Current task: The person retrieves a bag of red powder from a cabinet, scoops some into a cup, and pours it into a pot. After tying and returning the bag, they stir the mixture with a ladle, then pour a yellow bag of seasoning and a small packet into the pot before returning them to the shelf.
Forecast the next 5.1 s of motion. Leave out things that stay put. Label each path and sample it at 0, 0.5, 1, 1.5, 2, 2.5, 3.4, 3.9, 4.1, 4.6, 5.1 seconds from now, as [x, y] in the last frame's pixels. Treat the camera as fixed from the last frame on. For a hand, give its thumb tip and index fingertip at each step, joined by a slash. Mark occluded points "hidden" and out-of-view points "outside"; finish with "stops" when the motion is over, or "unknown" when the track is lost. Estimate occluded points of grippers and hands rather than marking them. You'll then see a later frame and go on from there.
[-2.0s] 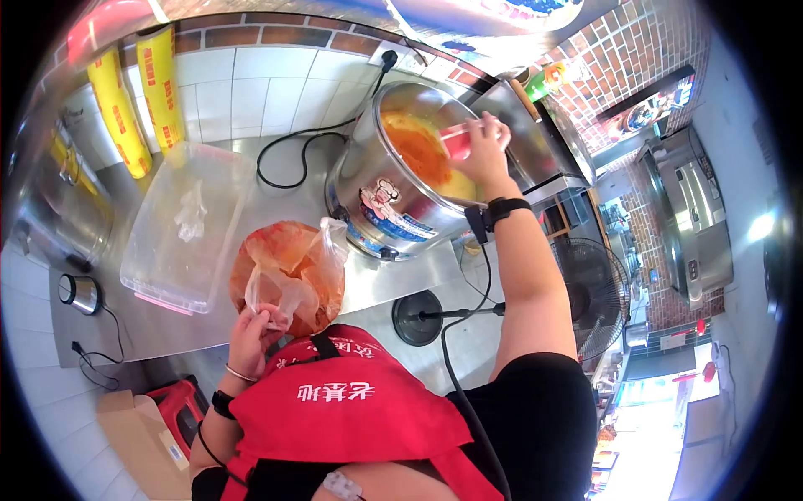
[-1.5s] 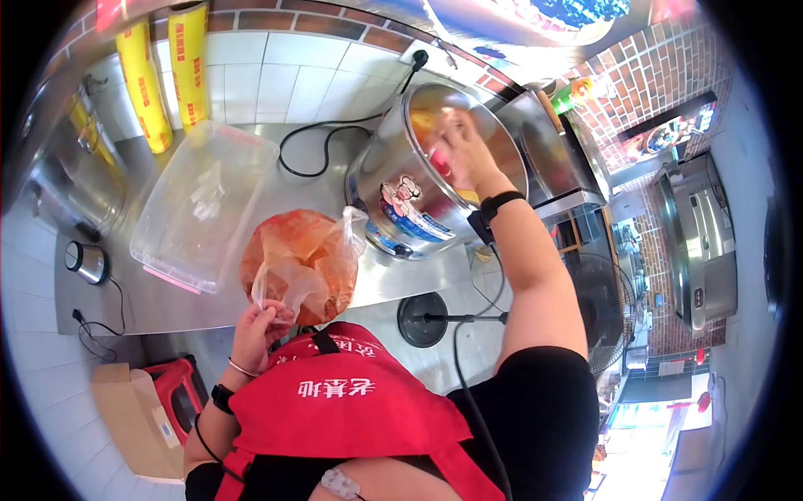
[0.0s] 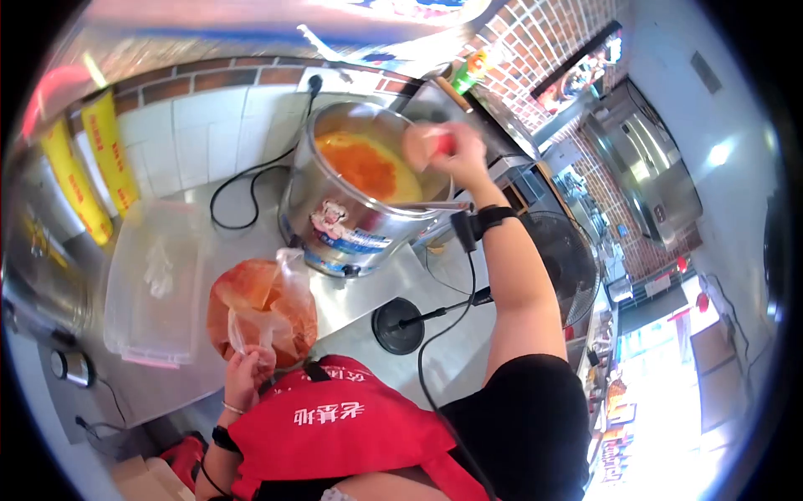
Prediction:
red paper cup: [430, 145] [506, 106] [484, 106] stops
plastic bag of red powder: [262, 313] [294, 295] [299, 287] [294, 291] [271, 301] [258, 315] [294, 316] [275, 319] [274, 313] [265, 310] [267, 309]
left hand: [253, 348]/[259, 347] [273, 307]/[275, 304] [293, 300]/[293, 299] [292, 302]/[289, 300] [269, 323]/[274, 318] [237, 346]/[228, 341] [279, 298]/[271, 279] [260, 285]/[267, 285] [244, 283]/[242, 282] [197, 319]/[194, 321] [222, 330]/[192, 310]
right hand: [436, 146]/[447, 118] [505, 117]/[512, 91] [490, 117]/[486, 92] [494, 99]/[500, 78] [375, 268]/[362, 230] [276, 250]/[273, 251] [282, 285]/[276, 291] [275, 287]/[269, 278] [282, 280]/[282, 272] [319, 288]/[327, 290] [312, 302]/[304, 265]

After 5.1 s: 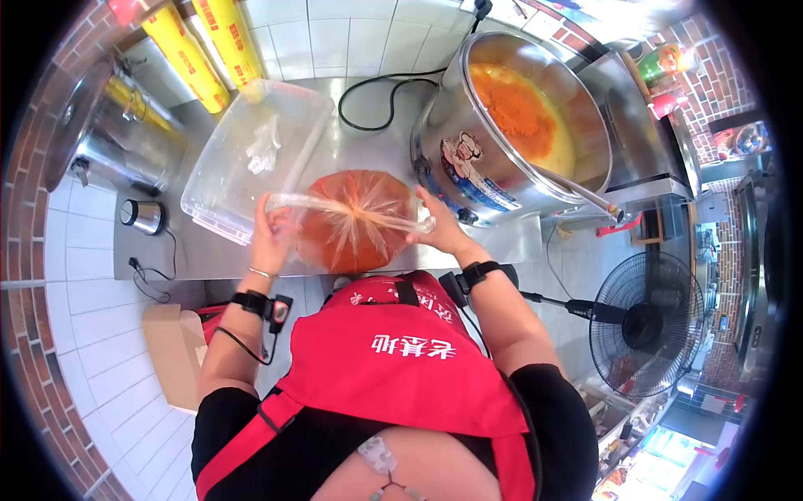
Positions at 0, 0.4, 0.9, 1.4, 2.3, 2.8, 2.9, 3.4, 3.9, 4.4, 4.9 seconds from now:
plastic bag of red powder: [355, 223] [356, 218] [351, 218] [353, 217] [357, 222] [360, 222] [362, 223] [365, 223] [367, 227] [443, 273] [489, 346]
left hand: [298, 227]/[275, 197] [347, 254]/[313, 197] [355, 251]/[330, 202] [325, 188]/[312, 187] [332, 179]/[335, 175] [314, 173]/[314, 179] [324, 178]/[328, 183] [356, 205]/[356, 205] [352, 203]/[353, 200] [454, 276]/[459, 271] [462, 283]/[485, 256]
right hand: [407, 234]/[415, 192] [384, 236]/[385, 180] [372, 219]/[367, 195] [383, 228]/[375, 202] [348, 198]/[349, 184] [354, 192]/[350, 203] [356, 195]/[352, 205] [365, 202]/[367, 197] [375, 220]/[379, 221] [436, 279]/[441, 265] [488, 345]/[493, 340]

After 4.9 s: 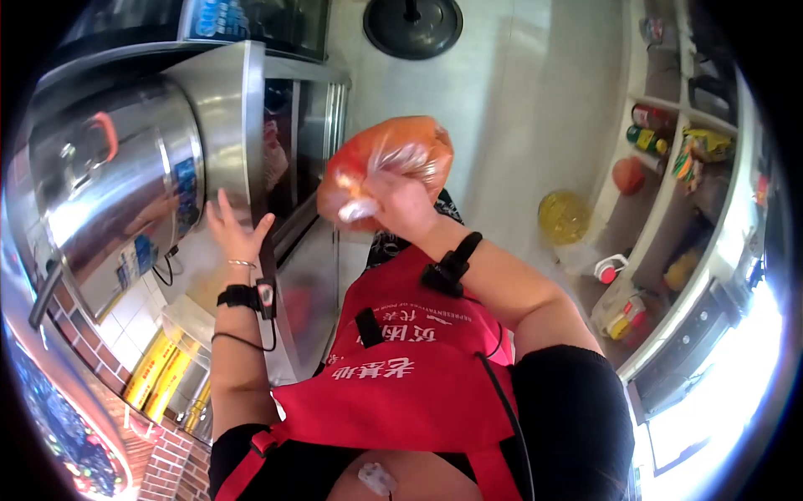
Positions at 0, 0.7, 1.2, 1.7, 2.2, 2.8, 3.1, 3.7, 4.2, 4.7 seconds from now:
plastic bag of red powder: [386, 169] [306, 136] [264, 141] [244, 120] [261, 117] hidden hidden hidden hidden hidden
long metal ladle: [60, 256] [60, 256] [60, 256] [60, 256] [60, 256] [60, 256] [60, 256] [60, 256] [49, 224] [19, 217]
left hand: [267, 213]/[223, 188] [277, 208]/[233, 176] [275, 213]/[238, 183] [270, 223]/[234, 193] [270, 214]/[228, 186] [268, 211]/[221, 188] [244, 222]/[221, 202] [240, 321]/[232, 316] [255, 308]/[228, 308] [260, 304]/[233, 303]
right hand: [363, 196]/[358, 181] [296, 148]/[292, 145] [243, 159]/[237, 153] [218, 138]/[208, 138] [308, 170]/[301, 171] [334, 207]/[335, 204] [171, 247]/[156, 214] [34, 290]/[31, 268] [23, 251]/[15, 236] unknown

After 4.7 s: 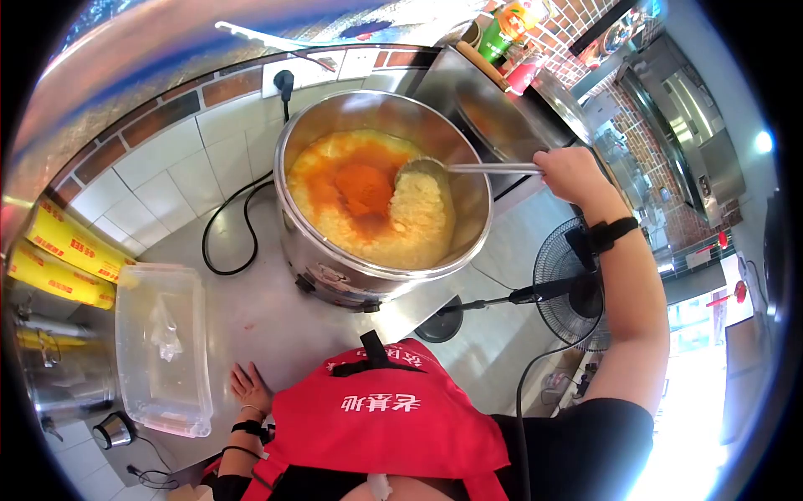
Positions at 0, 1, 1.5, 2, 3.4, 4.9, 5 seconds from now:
long metal ladle: [474, 168] [468, 218] [398, 207] [420, 148] [444, 170] [454, 224] [448, 236]
right hand: [549, 170]/[547, 166] [511, 230]/[522, 223] [439, 205]/[457, 196] [462, 153]/[470, 150] [490, 188]/[493, 183] [496, 235]/[503, 232] [491, 248]/[502, 241]

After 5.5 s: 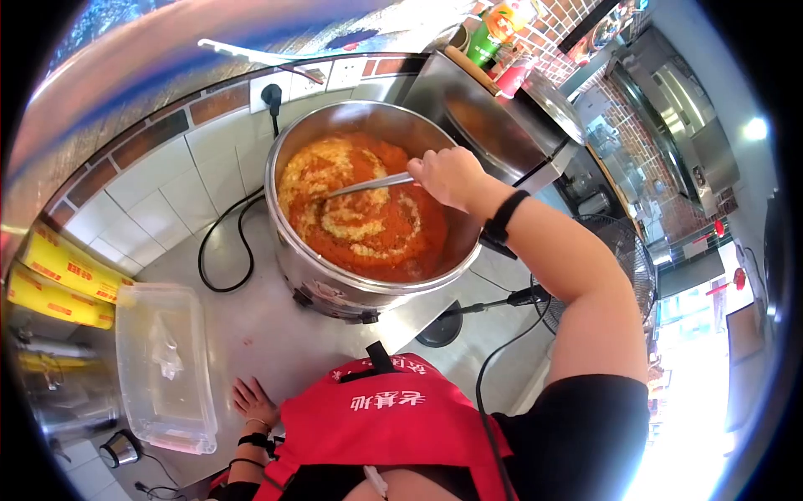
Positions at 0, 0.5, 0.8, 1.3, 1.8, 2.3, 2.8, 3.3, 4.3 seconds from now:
long metal ladle: [373, 184] [433, 170] [462, 238] [372, 188] [434, 169] [429, 247] [391, 162] [448, 225] [442, 171]
right hand: [429, 173]/[431, 170] [479, 181]/[482, 181] [502, 247]/[515, 239] [413, 191]/[431, 181] [466, 182]/[480, 178] [466, 252]/[488, 242] [425, 171]/[438, 163] [477, 239]/[496, 234] [476, 179]/[485, 176]

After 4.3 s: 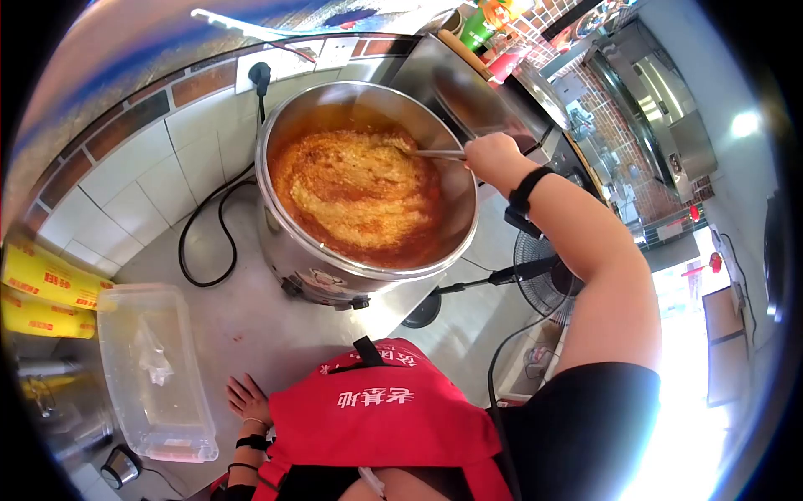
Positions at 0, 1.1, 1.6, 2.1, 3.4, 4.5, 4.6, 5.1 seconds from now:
long metal ladle: [437, 154] [391, 146] [437, 224] [416, 198] [370, 117] [418, 249] [404, 240] [424, 162]
right hand: [471, 163]/[479, 160] [423, 156]/[439, 152] [468, 235]/[488, 230] [477, 211]/[499, 210] [425, 98]/[426, 95] [445, 255]/[475, 257] [433, 245]/[465, 249] [468, 188]/[486, 180]

